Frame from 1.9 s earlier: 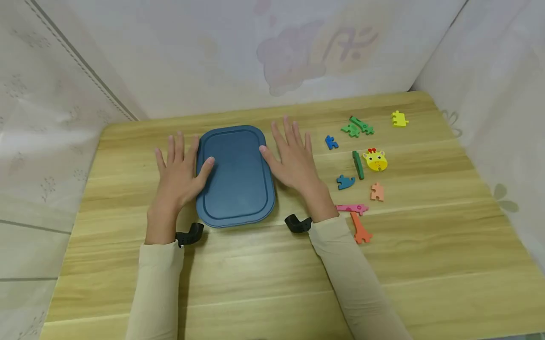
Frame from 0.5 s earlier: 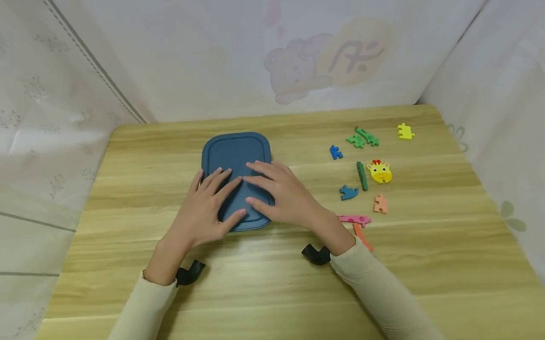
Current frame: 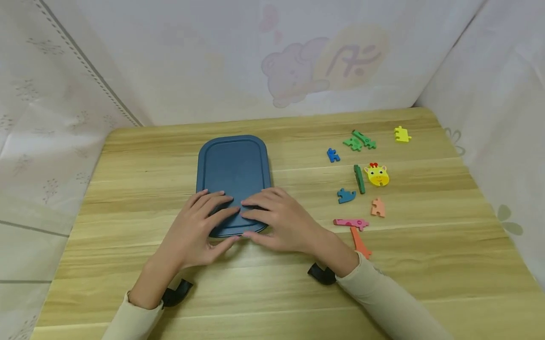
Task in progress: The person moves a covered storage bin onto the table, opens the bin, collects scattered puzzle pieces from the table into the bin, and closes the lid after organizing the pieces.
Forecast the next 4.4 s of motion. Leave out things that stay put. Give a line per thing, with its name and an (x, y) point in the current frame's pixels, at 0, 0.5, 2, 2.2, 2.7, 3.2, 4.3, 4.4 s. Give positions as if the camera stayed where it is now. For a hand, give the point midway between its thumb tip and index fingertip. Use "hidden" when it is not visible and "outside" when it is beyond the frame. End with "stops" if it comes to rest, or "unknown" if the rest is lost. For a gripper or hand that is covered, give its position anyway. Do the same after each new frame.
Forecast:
right hand: (251, 226) (255, 231) (257, 229) (257, 229) (257, 227) (280, 165) stops

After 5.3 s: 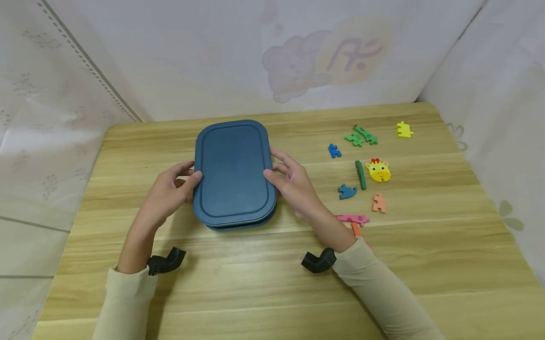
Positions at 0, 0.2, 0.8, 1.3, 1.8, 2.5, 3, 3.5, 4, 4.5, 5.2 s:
dark blue plastic bin lid: (234, 172) (233, 172) (233, 174) (230, 175) (213, 175) (184, 182) (167, 185) (163, 189) (167, 193) stops
left hand: (206, 167) (209, 170) (212, 170) (211, 170) (195, 169) (166, 176) (150, 181) (145, 187) (150, 189) stops
right hand: (277, 159) (276, 160) (274, 162) (275, 163) (275, 167) (275, 169) (277, 169) (280, 173) (289, 174) (296, 180) (314, 177)

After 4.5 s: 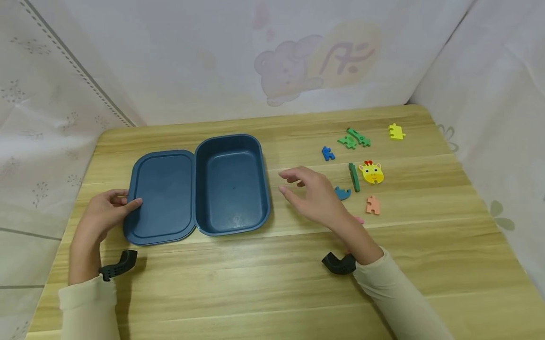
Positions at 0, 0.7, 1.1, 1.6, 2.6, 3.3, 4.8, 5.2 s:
left hand: (142, 196) (143, 193) (176, 174) (194, 176) (203, 178) stops
right hand: (290, 183) (307, 180) (311, 180) (316, 178) (322, 176) (331, 172) (345, 196) (345, 195)

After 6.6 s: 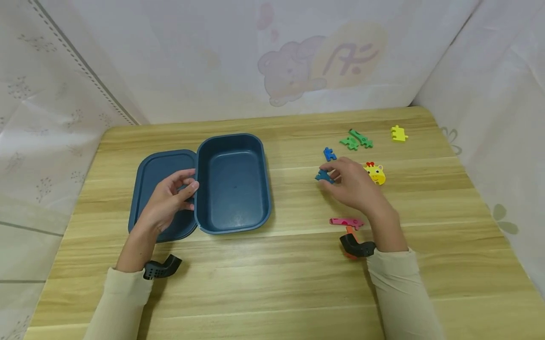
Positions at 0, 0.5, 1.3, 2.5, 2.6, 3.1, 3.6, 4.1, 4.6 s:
teal puzzle piece: (324, 176) (313, 169) (308, 158) (280, 163) (280, 163) (275, 164) (268, 168) (261, 172) (254, 177)
right hand: (330, 178) (320, 172) (315, 158) (287, 163) (286, 164) (283, 164) (275, 167) (268, 171) (259, 178)

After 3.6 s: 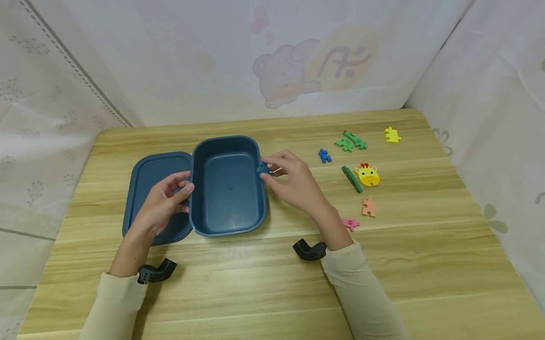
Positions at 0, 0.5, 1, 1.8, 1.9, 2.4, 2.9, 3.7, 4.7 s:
teal puzzle piece: (264, 169) (257, 174) (249, 179) (242, 186) (242, 186) (241, 193) stops
right hand: (271, 169) (263, 173) (255, 180) (248, 186) (248, 186) (254, 180) (267, 171) (292, 163) (326, 157)

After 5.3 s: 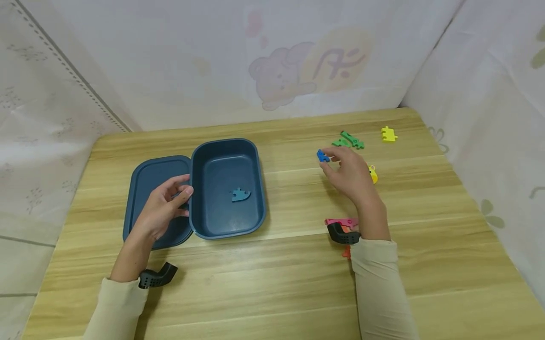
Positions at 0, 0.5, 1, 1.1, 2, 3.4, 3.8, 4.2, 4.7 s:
long dark green puzzle piece: (349, 176) (349, 176) (346, 171) (346, 171) (346, 172) (329, 168) (324, 165) (310, 165) (296, 166)
right hand: (331, 159) (346, 159) (352, 170) (352, 171) (356, 173) (338, 163) (334, 159) (319, 160) (304, 160)

